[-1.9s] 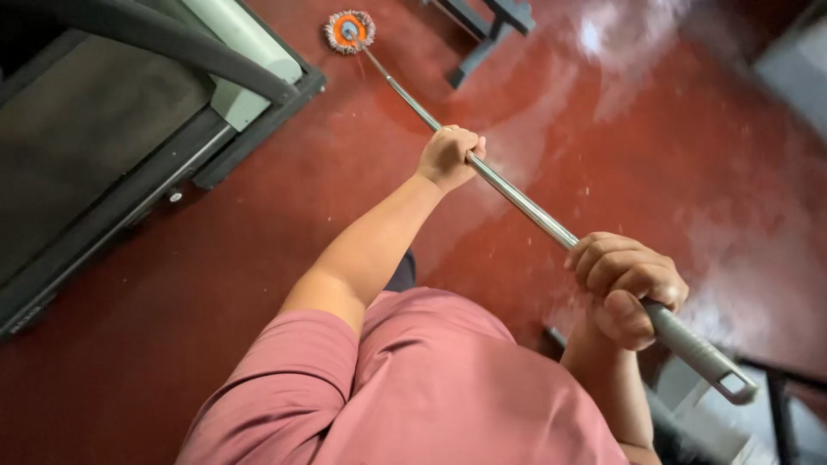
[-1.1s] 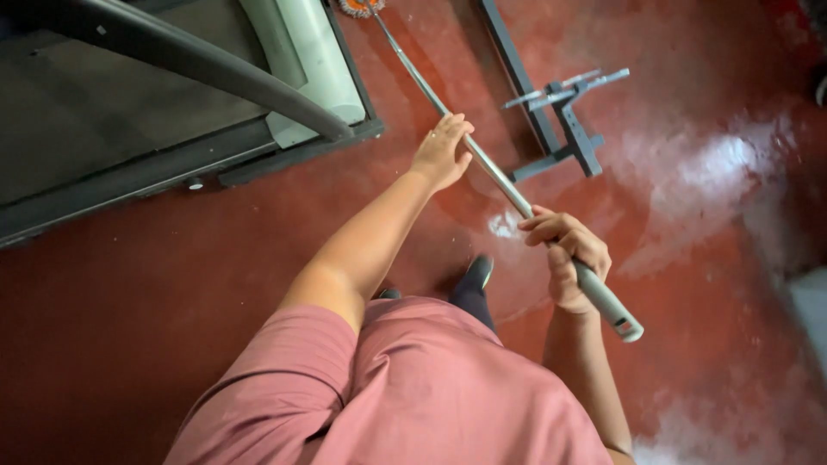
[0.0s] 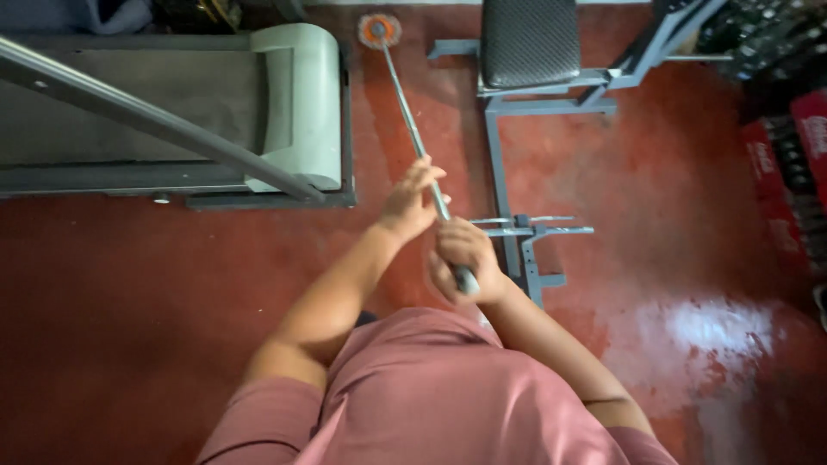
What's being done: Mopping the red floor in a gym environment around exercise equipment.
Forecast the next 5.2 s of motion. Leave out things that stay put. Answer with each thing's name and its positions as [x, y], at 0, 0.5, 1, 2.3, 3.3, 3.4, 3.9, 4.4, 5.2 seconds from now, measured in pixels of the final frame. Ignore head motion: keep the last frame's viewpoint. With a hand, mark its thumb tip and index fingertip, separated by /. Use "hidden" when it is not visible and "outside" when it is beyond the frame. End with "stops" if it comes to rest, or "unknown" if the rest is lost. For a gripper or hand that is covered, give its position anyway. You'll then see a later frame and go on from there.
spin mop with orange head and metal handle: [416, 137] [395, 99] [355, 72] [350, 122] [276, 38] [273, 40] [302, 70] [358, 178] [352, 116]
left hand: [447, 200]/[442, 174] [436, 173]/[429, 134] [408, 133]/[394, 114] [382, 191]/[370, 132] [348, 88]/[338, 112] [342, 91]/[334, 108] [354, 114]/[339, 96] [417, 240]/[399, 191] [373, 237]/[380, 168]
right hand: [430, 255]/[453, 272] [409, 200]/[429, 220] [344, 157]/[366, 170] [356, 202]/[376, 213] [276, 178]/[286, 174] [242, 160]/[286, 169] [290, 160]/[318, 178] [345, 314]/[376, 319] [347, 203]/[358, 222]

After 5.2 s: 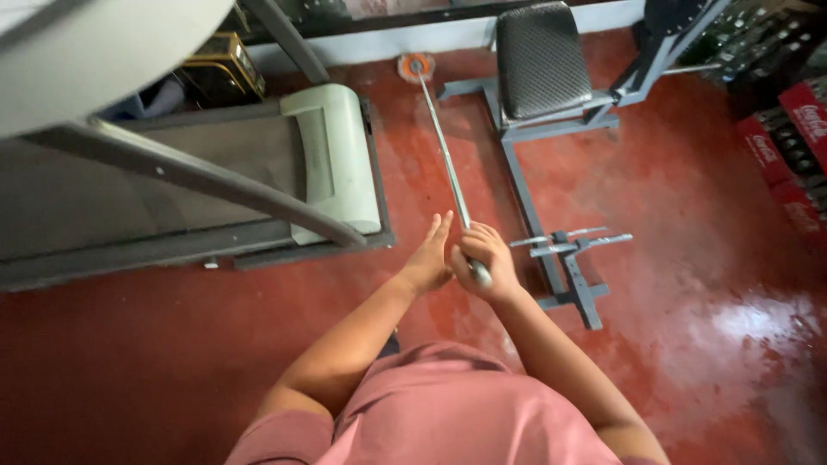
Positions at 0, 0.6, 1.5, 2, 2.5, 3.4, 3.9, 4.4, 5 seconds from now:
spin mop with orange head and metal handle: [451, 171] [428, 104] [439, 81] [444, 94] [476, 103] [471, 183] [486, 241] [501, 254] [517, 271]
left hand: [451, 277]/[449, 212] [464, 203]/[457, 139] [469, 185]/[474, 128] [468, 191]/[474, 140] [462, 209]/[451, 164] [488, 218]/[481, 219] [525, 281]/[507, 284] [541, 273]/[524, 283] [565, 287]/[540, 301]
right hand: [453, 248]/[466, 264] [446, 177]/[452, 203] [451, 149]/[454, 176] [444, 159]/[450, 189] [482, 151]/[487, 178] [471, 281]/[479, 287] [532, 376]/[542, 383] [574, 374]/[571, 373] [628, 385]/[609, 393]

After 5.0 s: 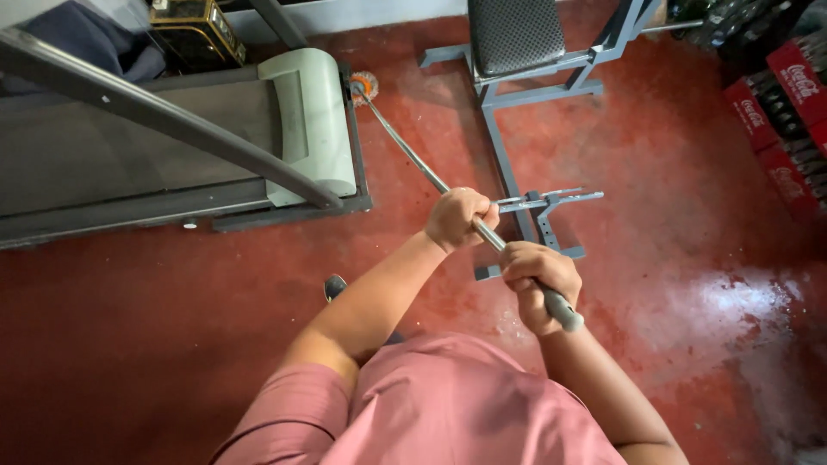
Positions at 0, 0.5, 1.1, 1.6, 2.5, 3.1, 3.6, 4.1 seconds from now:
spin mop with orange head and metal handle: [435, 181] [430, 194] [419, 198] [399, 191] [311, 220] [345, 239] [391, 187] [418, 169]
left hand: [497, 209]/[473, 223] [487, 221]/[463, 235] [468, 238]/[452, 242] [450, 234]/[438, 215] [370, 307]/[364, 248] [417, 363]/[417, 274] [418, 291]/[428, 223] [422, 276]/[440, 217]
right hand: [518, 267]/[504, 279] [497, 289]/[482, 297] [471, 338]/[454, 310] [430, 298]/[418, 285] [334, 296]/[318, 289] [385, 394]/[389, 343] [396, 278]/[381, 270] [406, 254]/[390, 251]

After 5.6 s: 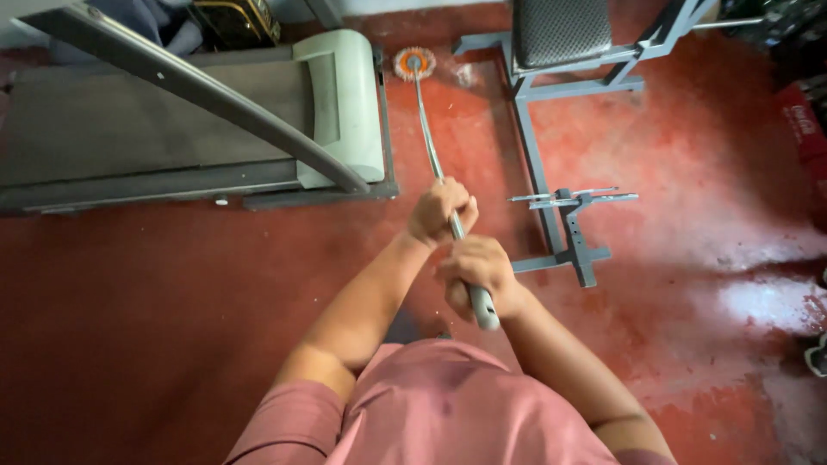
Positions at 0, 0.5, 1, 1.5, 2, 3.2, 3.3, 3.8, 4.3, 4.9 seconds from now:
spin mop with orange head and metal handle: [434, 161] [426, 49] outside outside outside outside outside outside [467, 34] [567, 73]
left hand: [474, 201]/[461, 215] [455, 89]/[444, 103] outside/[455, 2] outside outside outside outside/[510, 3] [524, 52]/[503, 67] [506, 87]/[487, 99] [602, 124]/[588, 122]
right hand: [445, 280]/[436, 280] [430, 107]/[423, 112] outside outside outside outside outside [515, 40]/[497, 43] [494, 76]/[478, 81] [651, 132]/[632, 133]

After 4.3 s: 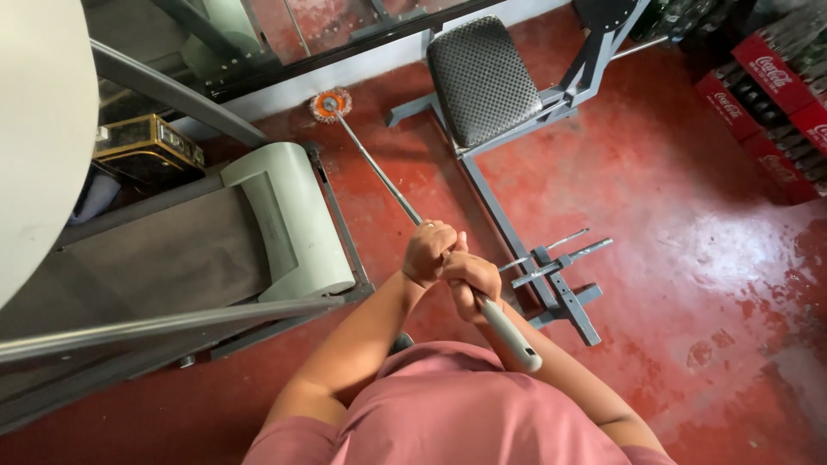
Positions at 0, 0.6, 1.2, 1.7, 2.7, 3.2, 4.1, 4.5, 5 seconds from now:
spin mop with orange head and metal handle: [408, 209] [529, 238] [663, 280] [641, 280] [607, 296] [573, 331] [644, 441] outside outside
left hand: [464, 237]/[448, 252] [578, 264]/[563, 264] [727, 321]/[677, 321] [678, 299]/[651, 310] [645, 314]/[625, 322] [611, 359]/[595, 365] [683, 463]/[661, 463] outside outside
right hand: [455, 273]/[439, 281] [647, 315]/[626, 316] outside [784, 403]/[762, 394] [743, 414]/[720, 405] outside outside outside outside

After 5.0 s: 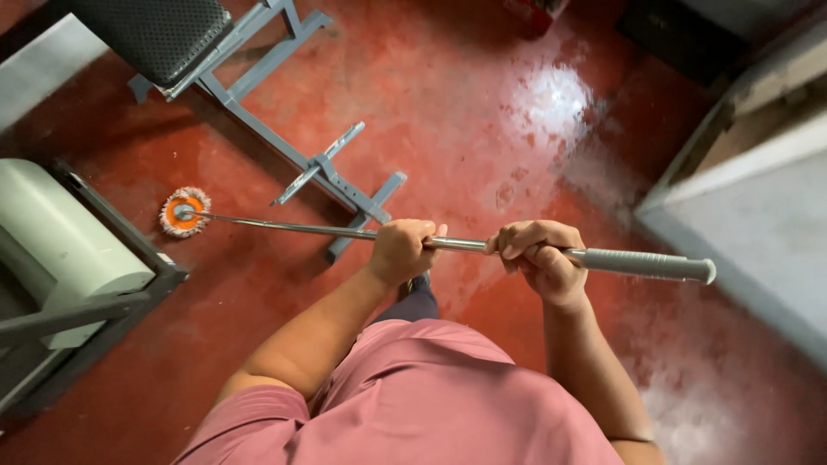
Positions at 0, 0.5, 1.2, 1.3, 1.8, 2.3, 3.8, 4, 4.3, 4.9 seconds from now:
spin mop with orange head and metal handle: [366, 234] [374, 132] [491, 11] [504, 5] [388, 48] [268, 64] outside outside outside outside
left hand: [436, 240]/[421, 247] [443, 133]/[426, 149] outside/[514, 27] outside/[523, 20] [384, 53]/[386, 72] [281, 83]/[277, 99] [354, 8]/[360, 27] outside [353, 10]/[353, 28] outside/[327, 12]
right hand: [523, 257]/[505, 257] [527, 100]/[510, 107] outside outside [529, 12]/outside [383, 13]/outside outside outside outside outside

